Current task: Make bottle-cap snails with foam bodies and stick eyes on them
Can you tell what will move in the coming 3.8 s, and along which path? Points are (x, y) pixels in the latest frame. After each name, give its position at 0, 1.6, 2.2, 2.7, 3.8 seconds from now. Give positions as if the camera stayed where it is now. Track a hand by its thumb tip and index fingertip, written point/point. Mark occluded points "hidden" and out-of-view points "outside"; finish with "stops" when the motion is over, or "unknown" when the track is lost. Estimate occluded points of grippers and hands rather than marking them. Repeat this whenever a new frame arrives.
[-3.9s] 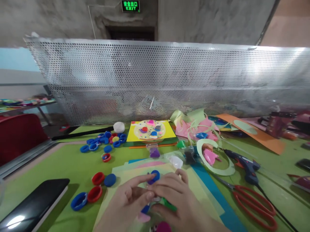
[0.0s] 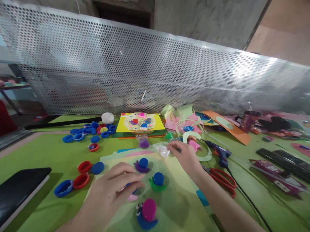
small plastic bag of white clay: (164, 151) (136, 181) (140, 184) (137, 181) (168, 146)
left hand: (140, 180)/(143, 182) (141, 188)/(142, 167) (146, 193)/(141, 195) (142, 190)/(140, 191) (146, 177)/(147, 160)
right hand: (169, 146)/(167, 148) (157, 173)/(145, 164) (142, 198)/(142, 190) (144, 195)/(142, 192) (174, 148)/(163, 135)

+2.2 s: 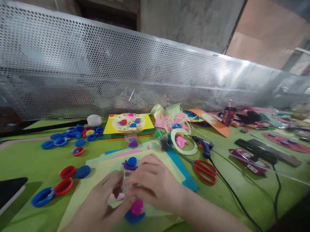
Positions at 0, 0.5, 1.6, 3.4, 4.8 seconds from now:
small plastic bag of white clay: (126, 182) (122, 179) (156, 144) (148, 143) (148, 143)
left hand: (132, 190)/(127, 193) (128, 188)/(126, 189) (132, 175)/(134, 159) unknown
right hand: (124, 192)/(126, 187) (127, 191)/(126, 189) (162, 145)/(150, 134) (141, 162)/(138, 164) (143, 157)/(147, 165)

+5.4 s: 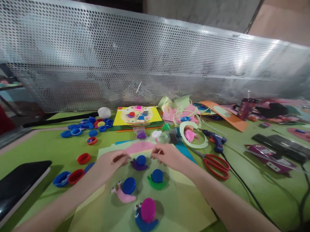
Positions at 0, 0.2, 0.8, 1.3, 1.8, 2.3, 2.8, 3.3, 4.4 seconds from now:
small piece of white clay: hidden (123, 157) (126, 157) (128, 157) (130, 158) (131, 161) hidden hidden hidden
left hand: (132, 156)/(130, 161) (126, 158)/(126, 160) (125, 156)/(128, 160) (125, 159)/(130, 158) (128, 162)/(132, 156) (128, 162)/(132, 154) (127, 166)/(130, 144) (124, 166)/(131, 147) (140, 177)/(146, 170)
right hand: (152, 155)/(153, 159) (151, 153)/(151, 158) (152, 152)/(147, 151) (154, 147)/(147, 146) (150, 153)/(151, 155) (151, 155)/(151, 158) (150, 156)/(151, 158) (152, 154)/(149, 155) (146, 182)/(139, 147)

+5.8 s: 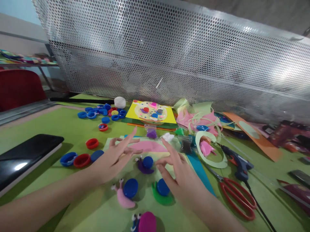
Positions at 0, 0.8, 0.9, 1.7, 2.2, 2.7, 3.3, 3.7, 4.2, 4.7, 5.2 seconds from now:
small plastic bag of black clay: (186, 145) (186, 145) (186, 145) (186, 145) (185, 148) (181, 146) (155, 164) (150, 178) (154, 175) (152, 178) (160, 181)
left hand: (132, 150)/(137, 128) (134, 156)/(141, 132) (134, 157)/(143, 134) (132, 162)/(144, 138) (132, 165)/(145, 144) (134, 166)/(145, 154) (141, 167)/(139, 174) (152, 193)/(133, 204) (145, 190)/(138, 203) (139, 186)/(132, 199) (135, 184)/(137, 189)
right hand: (161, 165)/(160, 137) (161, 165)/(159, 139) (161, 165)/(159, 139) (184, 147)/(185, 134) (182, 148)/(185, 135) (182, 147)/(183, 137) (160, 173)/(154, 159) (140, 205)/(153, 197) (163, 186)/(159, 198) (147, 214)/(155, 166) (155, 188)/(152, 170)

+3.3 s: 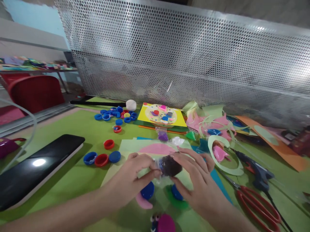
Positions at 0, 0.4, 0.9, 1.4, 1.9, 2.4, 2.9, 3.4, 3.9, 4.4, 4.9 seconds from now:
small plastic bag of black clay: (170, 166) (167, 180) (172, 178) (171, 181) (180, 184) (178, 186) (176, 185) (175, 184) (175, 184) (183, 168) (184, 165)
left hand: (158, 169)/(156, 176) (173, 195)/(155, 204) (165, 191)/(160, 203) (158, 187)/(153, 199) (154, 185)/(157, 190) (161, 184)/(156, 147) (156, 187)/(162, 170) (159, 185)/(157, 190) (155, 183)/(158, 184) (157, 168)/(156, 141) (159, 186)/(161, 148)
right hand: (176, 176)/(171, 161) (160, 206)/(173, 199) (182, 189)/(180, 200) (169, 215)/(174, 169) (173, 190)/(171, 173) (168, 189)/(169, 176) (167, 192)/(166, 173) (168, 190)/(166, 174) (169, 188)/(169, 173) (178, 173)/(179, 157) (178, 167)/(180, 153)

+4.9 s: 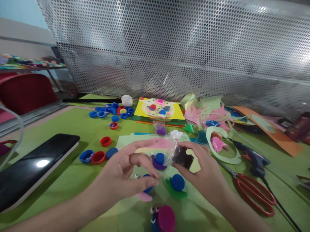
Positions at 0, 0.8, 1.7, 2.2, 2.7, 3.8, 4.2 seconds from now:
small plastic bag of black clay: (181, 157) (187, 151) (181, 156) stops
left hand: (156, 180)/(157, 142) (153, 170)/(161, 165) (149, 153)/(152, 150) (145, 153)/(153, 142) (147, 153)/(151, 140) (144, 153)/(153, 139) (143, 154)/(153, 136)
right hand: (176, 160)/(178, 146) (180, 153)/(183, 142) (176, 160)/(177, 146) stops

